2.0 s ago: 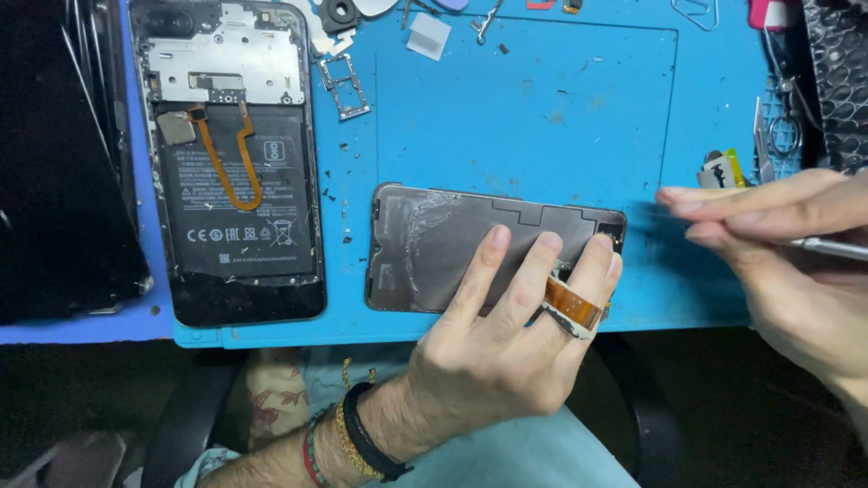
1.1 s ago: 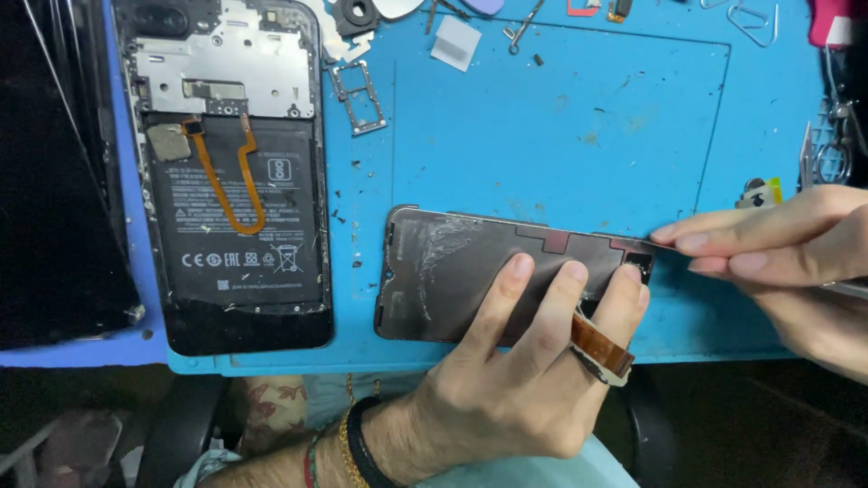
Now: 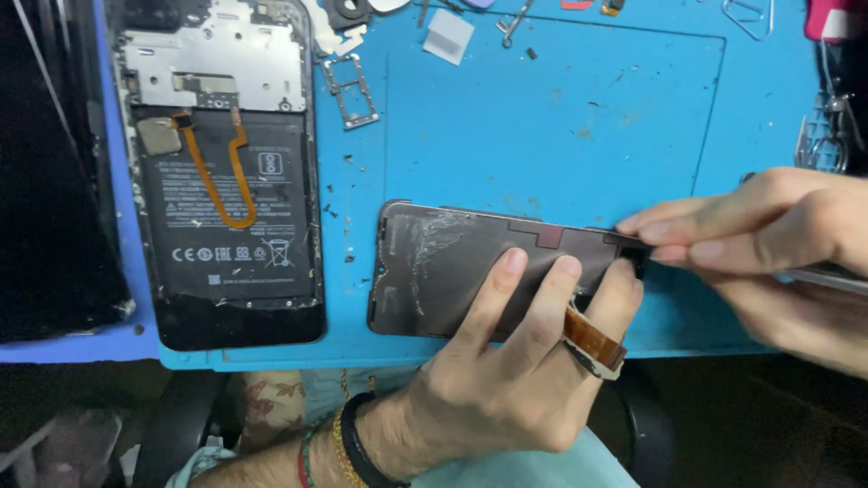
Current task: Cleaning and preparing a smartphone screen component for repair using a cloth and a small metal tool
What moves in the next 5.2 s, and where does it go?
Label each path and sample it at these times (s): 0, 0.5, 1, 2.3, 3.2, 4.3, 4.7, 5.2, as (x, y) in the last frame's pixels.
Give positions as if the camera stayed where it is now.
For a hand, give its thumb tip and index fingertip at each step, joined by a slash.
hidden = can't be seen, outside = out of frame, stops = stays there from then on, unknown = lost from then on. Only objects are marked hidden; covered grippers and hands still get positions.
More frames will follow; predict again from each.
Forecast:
thin metal spatula tool: (800, 274) (787, 265) (813, 274) (824, 269) (816, 269) (824, 276) (810, 270) (833, 260)
left hand: (635, 308)/(629, 277) (622, 321)/(621, 278) (635, 316)/(626, 280) (633, 308)/(623, 281) (627, 313)/(622, 278) (639, 318)/(642, 274) (642, 305)/(643, 275) (648, 308)/(652, 276)
right hand: (700, 261)/(708, 263) (678, 259)/(651, 246) (688, 261)/(663, 248) (702, 248)/(687, 246) (685, 265)/(667, 253) (726, 246)/(662, 236) (712, 261)/(719, 233) (695, 213)/(737, 255)

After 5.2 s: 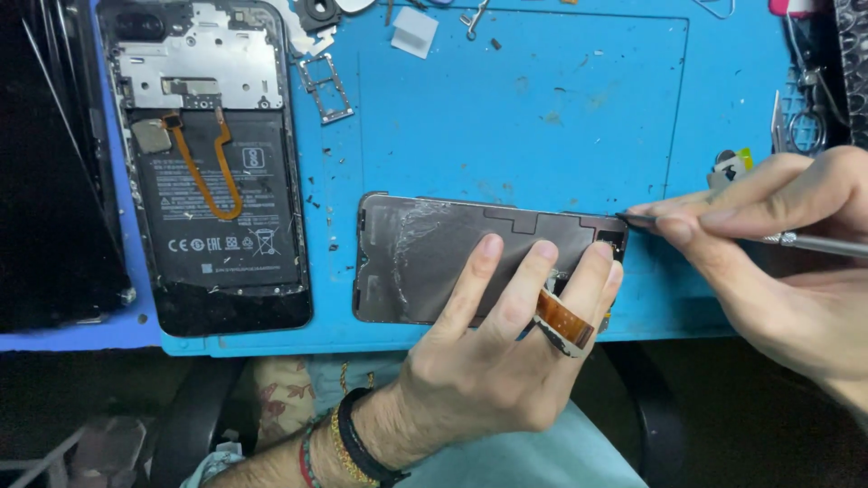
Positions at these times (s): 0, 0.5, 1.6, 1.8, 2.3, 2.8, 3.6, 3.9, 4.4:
thin metal spatula tool: (792, 240) (780, 241) (782, 188) (670, 245) (635, 229) (815, 224) (647, 257) (653, 245) (740, 236)
left hand: (610, 293)/(612, 262) (607, 297)/(610, 262) (601, 320)/(614, 276) (597, 326)/(615, 280) (611, 312)/(615, 285) stops
right hand: (661, 201)/(702, 240) (648, 208)/(709, 224) (742, 191)/(716, 191) (688, 211)/(638, 189) (674, 212)/(644, 197) (771, 220)/(787, 239) (674, 245)/(637, 209) (659, 239)/(645, 207) (702, 233)/(697, 220)

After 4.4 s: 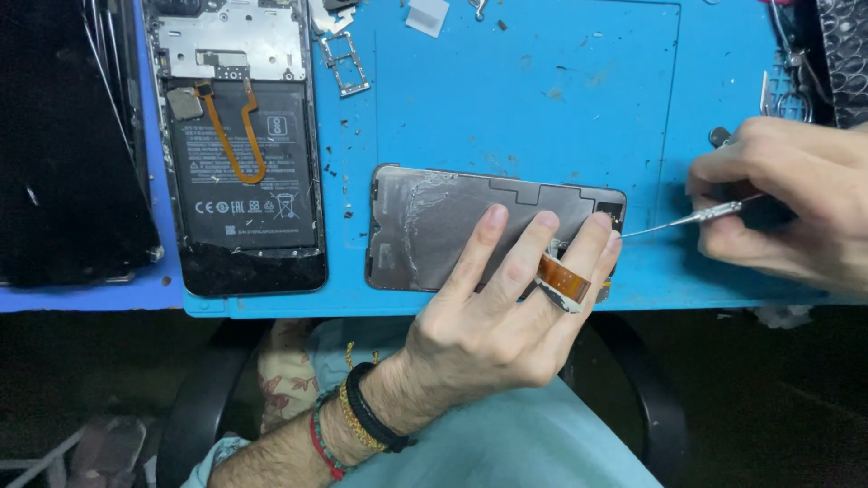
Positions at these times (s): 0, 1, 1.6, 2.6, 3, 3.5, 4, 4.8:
thin metal spatula tool: (735, 206) (806, 204) (816, 205) (799, 210) (800, 213) (796, 201) stops
left hand: (611, 264)/(613, 238) (619, 264)/(616, 242) (617, 259)/(622, 237) (621, 252)/(620, 223) stops
right hand: (699, 205)/(694, 193) (745, 178)/(779, 234) (731, 229)/(717, 185) (700, 179)/(730, 196) (692, 188)/(726, 193) (699, 181)/(739, 187) (697, 181)/(743, 187) (696, 181)/(748, 183)

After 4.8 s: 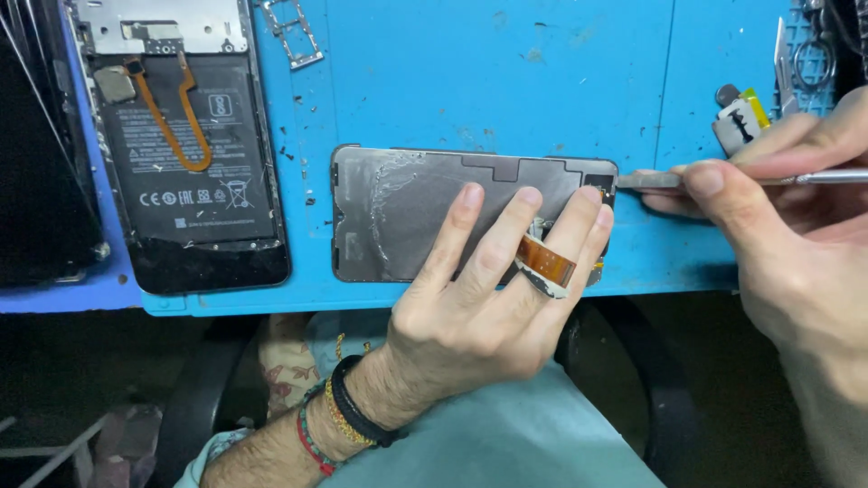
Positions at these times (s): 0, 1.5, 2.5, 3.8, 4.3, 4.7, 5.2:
thin metal spatula tool: (806, 179) outside (629, 237) (860, 138) outside (822, 243) (800, 241)
left hand: (605, 239)/(604, 213) (597, 246)/(611, 217) (584, 268)/(596, 222) (580, 244)/(592, 222) (589, 234)/(597, 216) (588, 228)/(600, 222) (587, 246)/(598, 220)
right hand: (689, 157)/(747, 157) (765, 163)/(822, 167) (678, 186)/(637, 191) (791, 114)/(783, 127) (820, 197)/(761, 178) (721, 205)/(751, 206) (683, 191)/(721, 204)

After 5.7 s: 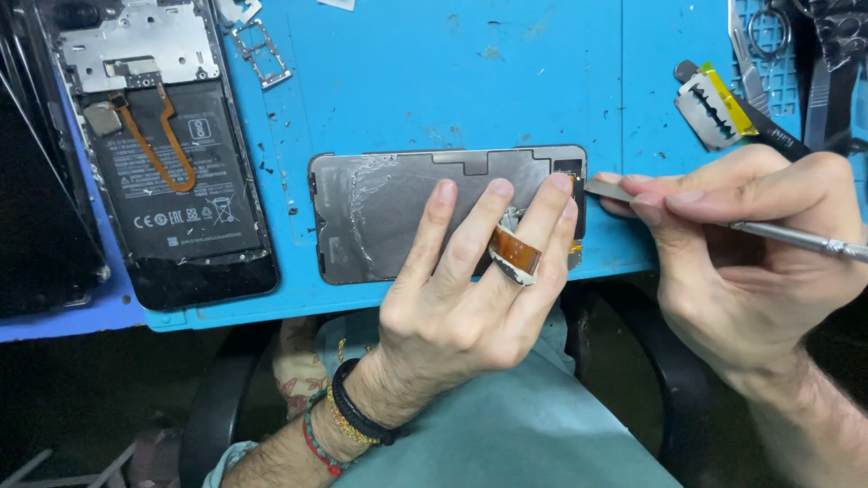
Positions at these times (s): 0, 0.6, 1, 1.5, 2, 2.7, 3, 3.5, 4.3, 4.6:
thin metal spatula tool: (766, 229) (768, 213) (765, 233) (770, 220) (776, 215) (774, 213) (775, 211) (773, 210) (782, 200) (780, 201)
right hand: (637, 185)/(691, 197) (643, 177)/(682, 197) (636, 185)/(696, 197) (637, 183)/(709, 197) (638, 180)/(711, 193) (640, 182)/(708, 194) (636, 182)/(707, 191) (638, 181)/(708, 192) (644, 174)/(715, 183) (645, 176)/(714, 185)

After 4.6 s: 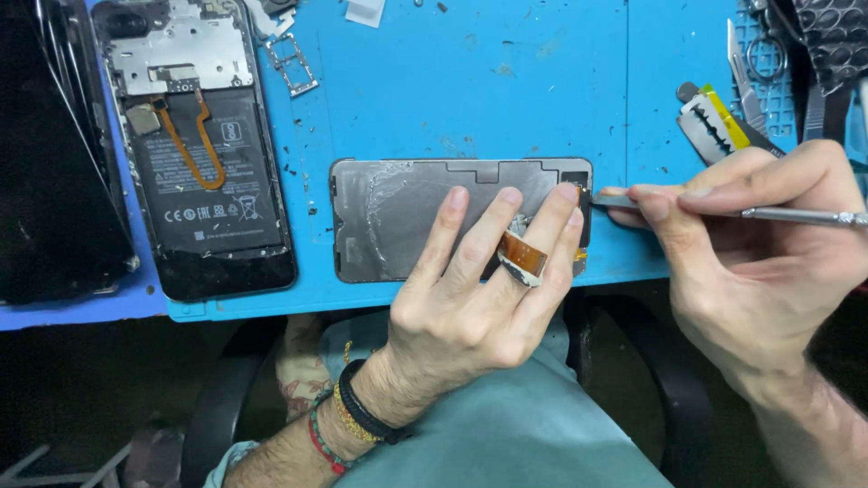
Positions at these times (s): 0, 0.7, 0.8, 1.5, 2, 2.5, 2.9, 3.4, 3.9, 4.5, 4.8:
thin metal spatula tool: (769, 213) (765, 214) (769, 209) (769, 206) (736, 202) (640, 272) (625, 282) (688, 187) (781, 187) (802, 216) (818, 263)
left hand: (565, 240)/(574, 225) (567, 240)/(575, 226) (568, 237)/(573, 226) (568, 238)/(576, 225) (562, 242)/(567, 233) (564, 247)/(568, 229) (563, 243)/(568, 233) (566, 238)/(556, 242) (556, 238)/(560, 236) (562, 218)/(574, 220) (560, 223)/(568, 237)
right hand: (643, 187)/(708, 197) (645, 188)/(712, 196) (641, 188)/(706, 197) (648, 184)/(712, 194) (698, 187)/(680, 176) (654, 208)/(601, 194) (611, 207)/(607, 207) (616, 183)/(616, 187) (737, 169)/(757, 203) (799, 208)/(722, 205) (707, 221)/(763, 243)

